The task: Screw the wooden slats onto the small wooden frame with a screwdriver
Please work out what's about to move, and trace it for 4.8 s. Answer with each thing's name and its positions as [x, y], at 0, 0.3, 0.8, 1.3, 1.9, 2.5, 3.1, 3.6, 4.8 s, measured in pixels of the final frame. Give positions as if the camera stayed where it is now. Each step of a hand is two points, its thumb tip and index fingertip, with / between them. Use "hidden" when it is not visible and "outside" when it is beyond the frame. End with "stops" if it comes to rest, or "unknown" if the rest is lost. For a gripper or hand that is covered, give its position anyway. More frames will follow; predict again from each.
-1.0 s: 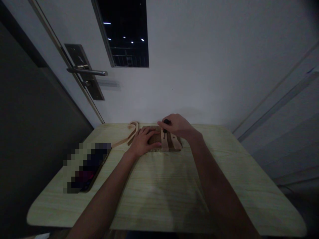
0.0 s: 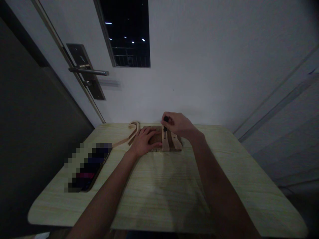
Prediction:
right hand: [161, 122]/[162, 123] [160, 124]/[167, 125] [157, 122]/[164, 123] [166, 125]/[162, 124] [161, 120]/[167, 123] [163, 129]/[165, 128] [163, 125]/[166, 124] [165, 123]/[168, 122] [161, 123]/[167, 126]

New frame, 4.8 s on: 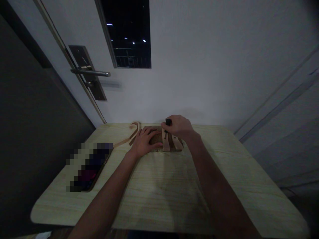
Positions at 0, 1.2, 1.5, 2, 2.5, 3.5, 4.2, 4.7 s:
right hand: [162, 123]/[167, 126] [164, 123]/[167, 126] [163, 121]/[166, 123] [165, 125]/[164, 121] [158, 129]/[159, 124] [169, 124]/[160, 123] [160, 123]/[161, 124] [167, 122]/[162, 118]

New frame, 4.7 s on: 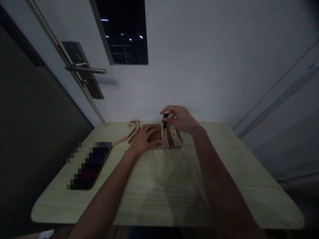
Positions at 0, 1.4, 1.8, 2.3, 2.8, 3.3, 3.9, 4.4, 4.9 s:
right hand: [165, 119]/[161, 115] [158, 120]/[167, 120] [163, 121]/[158, 119] [161, 121]/[164, 119] [161, 122]/[164, 121] [165, 120]/[161, 117] [161, 120]/[158, 117] [162, 122]/[165, 120] [164, 119]/[162, 121]

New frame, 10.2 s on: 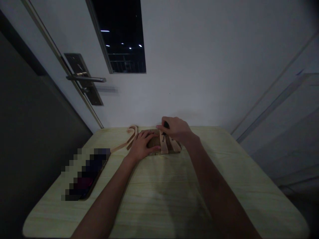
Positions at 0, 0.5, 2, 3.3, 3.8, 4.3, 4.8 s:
right hand: [157, 127]/[163, 127] [162, 128]/[165, 125] [160, 125]/[167, 126] [159, 128]/[164, 127] [165, 133]/[158, 130] [158, 128]/[164, 127] [160, 130]/[162, 127]

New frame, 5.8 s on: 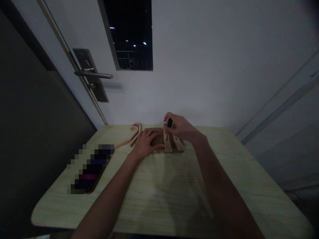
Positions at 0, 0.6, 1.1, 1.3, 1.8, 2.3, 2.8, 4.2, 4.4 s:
small black-handled screwdriver: [169, 125] [170, 125] [170, 126] [170, 125] [169, 124] [169, 124] [169, 124] [170, 125] [174, 119]
right hand: [166, 128]/[164, 122] [163, 125]/[168, 124] [168, 130]/[164, 125] [167, 129]/[166, 127] [160, 124]/[167, 124] [165, 121]/[165, 124] [163, 124]/[168, 123] [161, 127]/[166, 126] [164, 118]/[170, 122]

